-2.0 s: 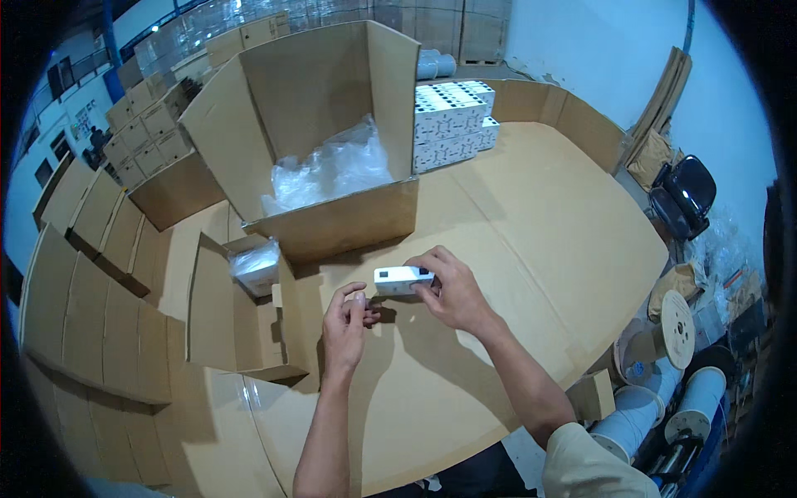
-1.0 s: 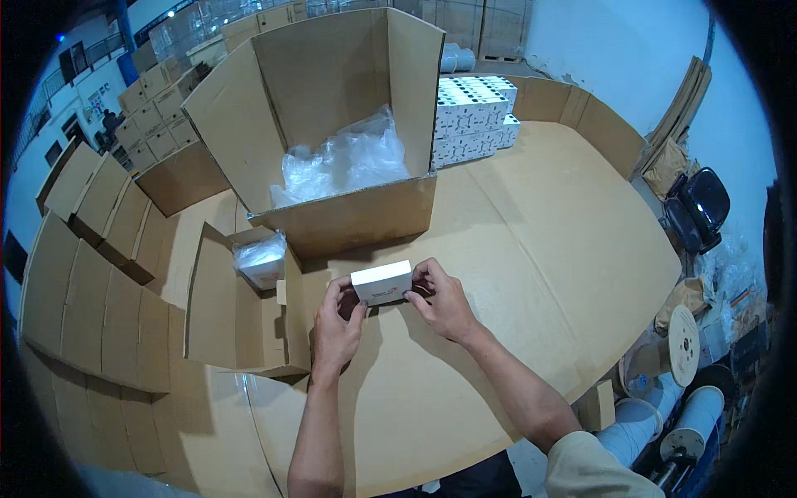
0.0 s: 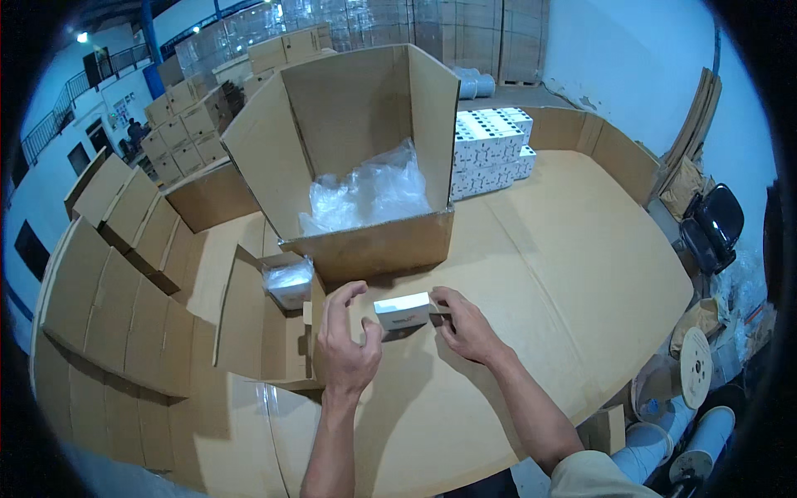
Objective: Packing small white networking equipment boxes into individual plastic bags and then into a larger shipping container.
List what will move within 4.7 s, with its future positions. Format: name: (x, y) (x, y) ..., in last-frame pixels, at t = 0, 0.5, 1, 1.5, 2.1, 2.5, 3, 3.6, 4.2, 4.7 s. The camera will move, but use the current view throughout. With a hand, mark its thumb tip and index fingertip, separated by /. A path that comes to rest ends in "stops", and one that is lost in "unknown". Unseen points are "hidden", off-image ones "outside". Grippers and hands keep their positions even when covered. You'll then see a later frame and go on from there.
clear plastic bag: hidden hidden hidden (337, 207) (338, 161) (329, 157) (414, 361) (395, 341) (404, 328) (424, 345)
left hand: (367, 320)/(359, 282) (334, 198)/(336, 193) (341, 249)/(356, 230) (334, 237)/(344, 193) (330, 160)/(322, 156) (325, 156)/(318, 159) (404, 357)/(396, 350) (402, 361)/(388, 342) (393, 366)/(382, 341) (395, 373)/(389, 344)
right hand: (446, 323)/(439, 295) (455, 328)/(447, 310) (460, 331)/(452, 312) (460, 333)/(452, 313) (460, 332)/(451, 312) (456, 323)/(450, 306) (457, 325)/(442, 337) (437, 336)/(446, 332) (444, 321)/(450, 316) (448, 317)/(444, 322)

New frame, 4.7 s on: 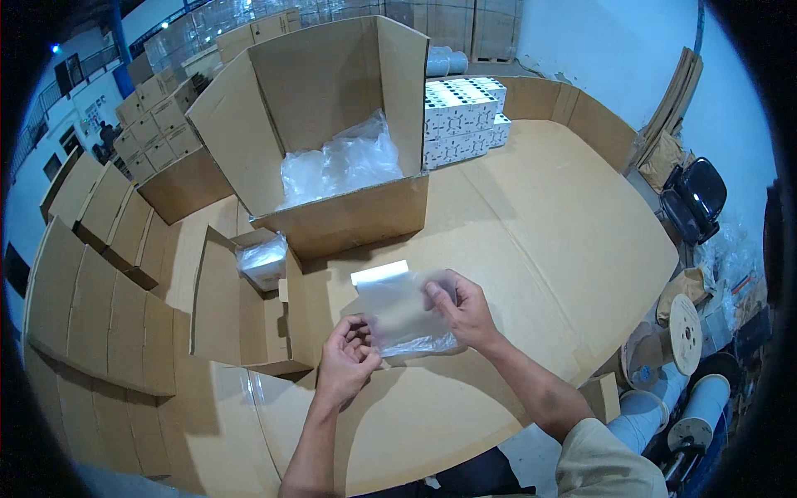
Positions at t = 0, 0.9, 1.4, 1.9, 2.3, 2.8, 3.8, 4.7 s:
clear plastic bag: (406, 317) (395, 334) (379, 335) (394, 333) (398, 344) (399, 347) (387, 345) (392, 336)
left hand: (378, 350)/(369, 319) (353, 311)/(364, 316) (339, 313)/(342, 315) (404, 337)/(368, 314) (410, 345)/(379, 322) (408, 345)/(376, 322) (405, 341)/(372, 317) (404, 356)/(388, 333)
right hand: (428, 286)/(425, 292) (424, 290)/(417, 306) (402, 325)/(408, 318) (420, 304)/(423, 313) (422, 321)/(425, 298) (419, 325)/(423, 315) (412, 339)/(412, 323) (427, 297)/(424, 289)

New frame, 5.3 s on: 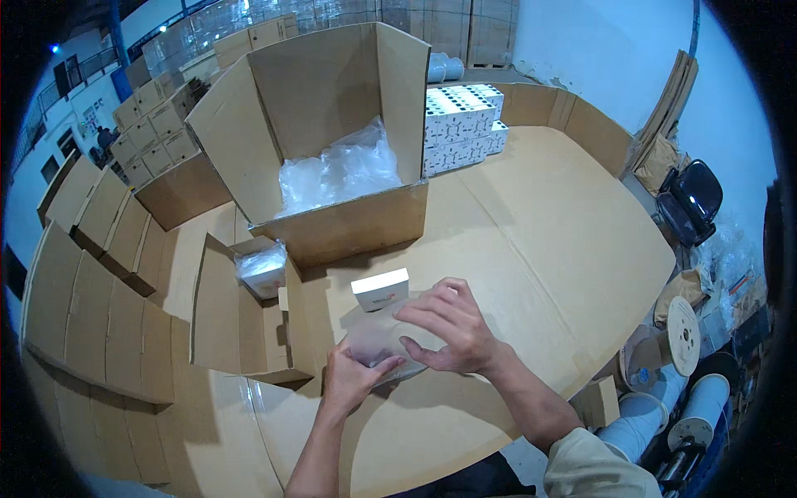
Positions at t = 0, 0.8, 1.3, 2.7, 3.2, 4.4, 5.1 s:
small white box with logo: (380, 289) (380, 289) (380, 289) (402, 262) (399, 286) (389, 313) (371, 318)
left hand: (404, 360)/(385, 336) (401, 361)/(382, 332) (398, 361)/(379, 336) (398, 361)/(381, 335) (395, 362)/(378, 338) (380, 337)/(375, 328) (342, 319)/(353, 316)
right hand: (409, 336)/(403, 317) (405, 355)/(390, 339) (426, 281)/(413, 260) (436, 276)/(443, 262) (433, 283)/(441, 272) (413, 294)/(418, 286) (398, 312)/(400, 304)

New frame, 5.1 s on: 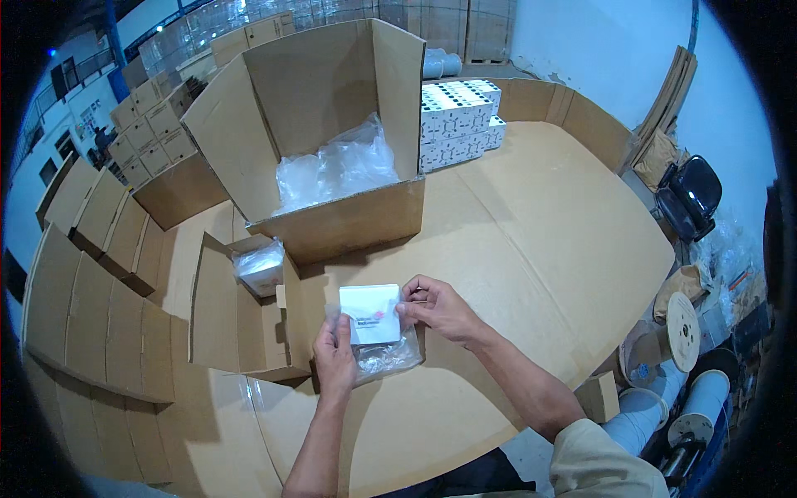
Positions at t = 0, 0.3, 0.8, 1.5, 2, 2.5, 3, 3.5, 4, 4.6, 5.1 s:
small white box with logo: (370, 314) (374, 327) (375, 321) (372, 330) (375, 325) (374, 324) (376, 321) (379, 323) (384, 321) (377, 323) (378, 304)
clear plastic bag: (377, 336) (375, 334) (373, 318) (372, 326) (373, 327) (372, 320) (372, 319) (375, 322) (383, 320) (375, 323) (373, 305)
left hand: (341, 315)/(353, 312) (332, 313)/(349, 307) (332, 315)/(347, 305) (369, 328)/(366, 317) (368, 329)/(366, 326) (360, 319)/(346, 320) (360, 318)/(344, 308) (360, 319)/(343, 308) (383, 337)/(383, 326) (382, 326)/(367, 309) (380, 407)/(355, 370)
right hand: (397, 308)/(399, 300) (400, 299)/(403, 300) (407, 298)/(408, 291) (395, 322)/(386, 307) (402, 318)/(406, 319) (396, 312)/(398, 302) (406, 333)/(393, 323) (402, 327)/(389, 308) (403, 326)/(388, 306) (405, 321)/(391, 302) (407, 301)/(398, 285)

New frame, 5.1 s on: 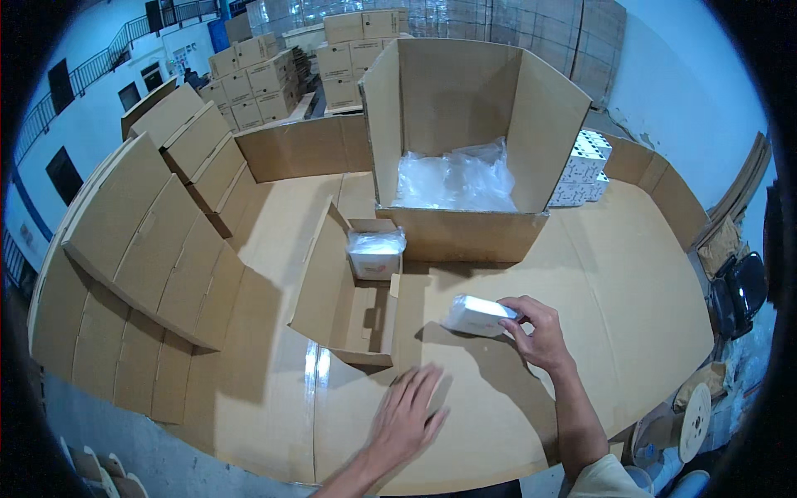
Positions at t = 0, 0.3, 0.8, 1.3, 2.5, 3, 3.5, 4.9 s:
small white box with logo: (482, 316) (452, 256) (385, 248) (376, 250) (385, 262) stops
clear plastic bag: (477, 316) (447, 254) (381, 246) (372, 249) (386, 255) stops
small white box with logo: hidden hidden hidden hidden hidden hidden (600, 163) (600, 234)
left hand: (442, 412)/(437, 372) (407, 456)/(400, 431) (405, 453)/(402, 432) unknown
right hand: (503, 321)/(501, 304) (482, 275)/(482, 255) (423, 255)/(421, 235) (414, 257)/(404, 243) (492, 290)/(473, 280) (596, 199)/(603, 173) (589, 179)/(594, 158) (604, 244)/(608, 231)

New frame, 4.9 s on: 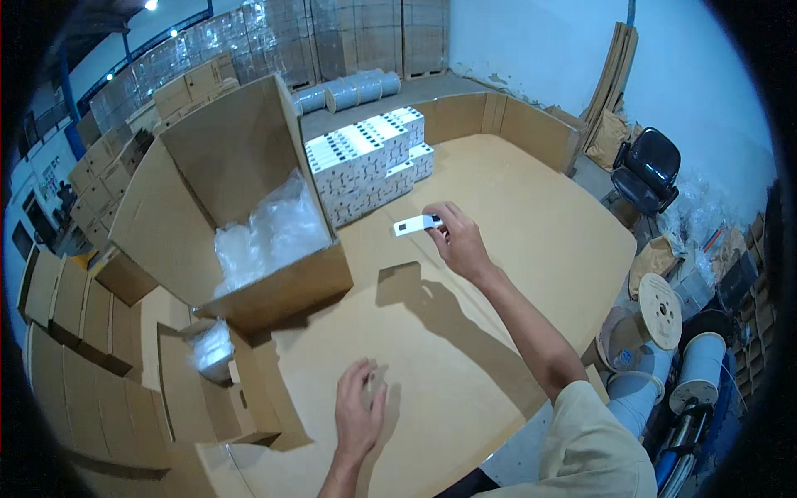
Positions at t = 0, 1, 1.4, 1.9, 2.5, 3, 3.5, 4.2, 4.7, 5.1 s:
small white box with logo: (416, 225) (316, 355) stops
clear plastic bag: hidden hidden hidden hidden hidden (244, 228) (215, 184) (325, 379) (340, 397) (338, 396)
left hand: (387, 388)/(375, 369) (318, 372)/(306, 355) (318, 377)/(307, 361) (284, 378)/(267, 348) (221, 237)/(231, 218) (235, 232)/(232, 219) (205, 185)/(198, 182) (311, 372)/(311, 365) (297, 386)/(305, 385) (290, 389)/(300, 388)
right hand: (431, 229)/(428, 215) (357, 353)/(356, 334) (360, 358)/(356, 338) (380, 351)/(365, 327) (387, 361)/(376, 337) (382, 366)/(371, 341) (381, 357)/(373, 334) (357, 378)/(355, 350) (366, 365)/(361, 371) (359, 363)/(363, 359)

